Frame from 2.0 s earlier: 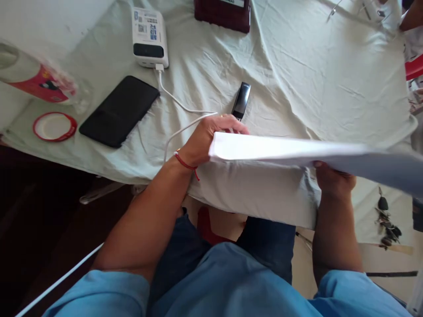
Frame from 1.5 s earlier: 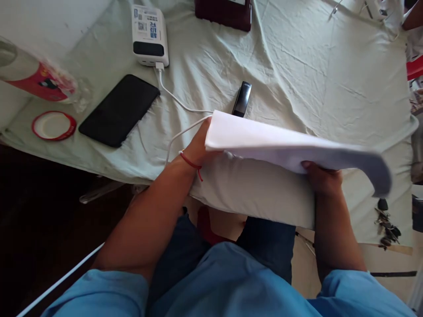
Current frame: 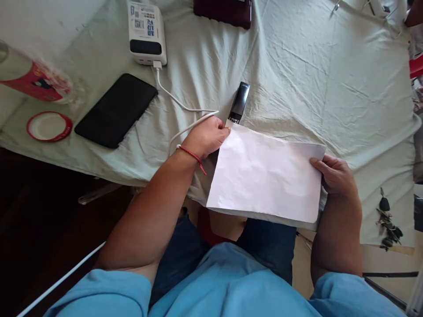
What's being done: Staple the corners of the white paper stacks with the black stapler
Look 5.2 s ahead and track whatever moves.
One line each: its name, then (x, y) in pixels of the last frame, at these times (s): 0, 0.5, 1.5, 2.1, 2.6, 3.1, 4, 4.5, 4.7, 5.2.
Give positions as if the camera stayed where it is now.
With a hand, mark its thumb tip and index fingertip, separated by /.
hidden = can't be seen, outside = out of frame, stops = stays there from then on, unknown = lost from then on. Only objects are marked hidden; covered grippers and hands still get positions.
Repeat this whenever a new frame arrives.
stack of white papers: (266, 174) (272, 165) (272, 166) (272, 168) (275, 186) (276, 179) (279, 174) stops
left hand: (229, 132)/(223, 140) (235, 122)/(225, 129) unknown
right hand: (308, 159)/(308, 158) (317, 152)/(325, 142) (314, 152)/(317, 147) (314, 154)/(312, 152) (314, 164)/(314, 161) (316, 160)/(315, 157) (320, 155)/(323, 154) (321, 154)/(324, 154) (318, 154)/(320, 153) (317, 154)/(320, 154)

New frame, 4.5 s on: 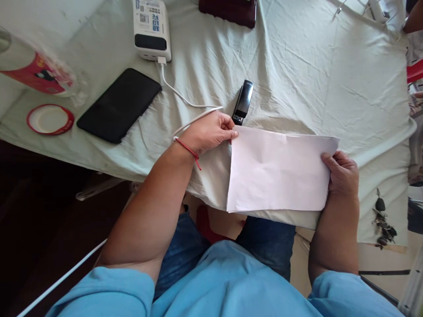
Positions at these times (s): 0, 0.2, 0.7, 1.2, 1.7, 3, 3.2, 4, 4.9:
left hand: (238, 136)/(235, 137) (241, 130)/(234, 138) (235, 137)/(238, 137) (238, 133)/(238, 135) (246, 141)/(241, 139) (248, 149)/(248, 135) (244, 146)/(244, 140) (237, 136)/(240, 142) (265, 164)/(259, 172)

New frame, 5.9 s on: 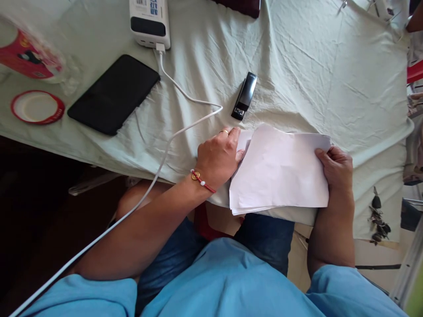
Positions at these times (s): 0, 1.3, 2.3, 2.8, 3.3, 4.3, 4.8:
stack of white papers: (282, 170) (280, 170) (280, 175) (289, 159) (295, 125) (291, 134) (281, 163)
left hand: (238, 148)/(237, 135) (236, 120)/(242, 122) (233, 134)/(236, 137) unknown
right hand: (314, 150)/(317, 153) (314, 150)/(316, 152) (315, 150)/(317, 152) (346, 147)/(345, 151) (319, 156)/(328, 156) (307, 159)/(315, 154) (306, 170)/(311, 166)

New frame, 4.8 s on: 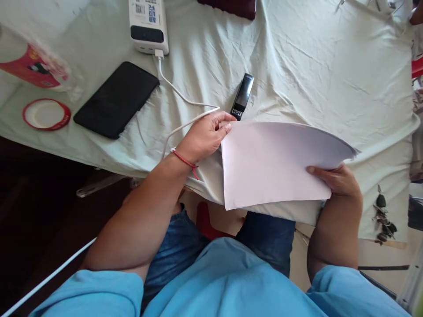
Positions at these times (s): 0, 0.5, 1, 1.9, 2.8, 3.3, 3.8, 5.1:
stack of white papers: (281, 163) (281, 158) (280, 158) (274, 155) (273, 159) (277, 157) (278, 158) (293, 139)
black stapler: (243, 96) (243, 96) (243, 96) (243, 96) (243, 96) (243, 96) (243, 93) (245, 84)
left hand: (231, 126)/(237, 125) (233, 131)/(233, 128) (233, 132)/(227, 137) (224, 127)/(222, 119) (224, 128)/(234, 122) (233, 123)/(239, 99) (228, 123)/(246, 104) unknown
right hand: (306, 169)/(312, 165) (319, 150)/(315, 148) (323, 148)/(318, 148) (315, 149)/(319, 140) (317, 151)/(315, 145) (319, 149)/(318, 144) (316, 149)/(317, 142) (334, 155)/(337, 153)

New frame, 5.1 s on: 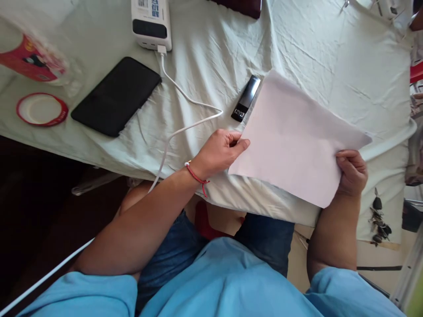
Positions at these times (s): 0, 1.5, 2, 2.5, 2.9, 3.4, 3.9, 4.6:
stack of white papers: (294, 141) (284, 145) (283, 154) stops
right hand: (334, 158)/(337, 156) (324, 149)/(327, 149) unknown

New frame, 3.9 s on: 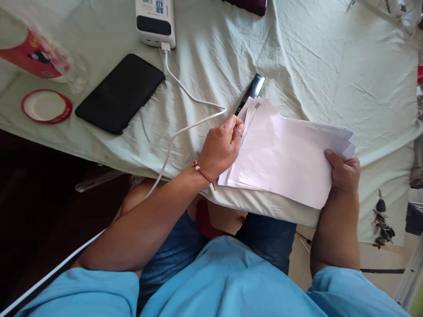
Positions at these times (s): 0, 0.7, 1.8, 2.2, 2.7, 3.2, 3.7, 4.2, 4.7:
left hand: (242, 128)/(242, 133) (248, 128)/(238, 136) (240, 133)/(236, 137) (244, 133)/(239, 140) (239, 136)/(238, 137) (233, 137)/(238, 134) (244, 138)/(241, 134) (237, 133)/(236, 136) (248, 137)/(240, 112)
right hand: (324, 152)/(328, 150) (323, 150)/(323, 148) (323, 149)/(323, 148) (324, 150)/(324, 148) (325, 149)/(324, 147) (325, 148)/(324, 147) (325, 148)/(326, 149) (324, 149)/(325, 150) (337, 154)/(340, 151)

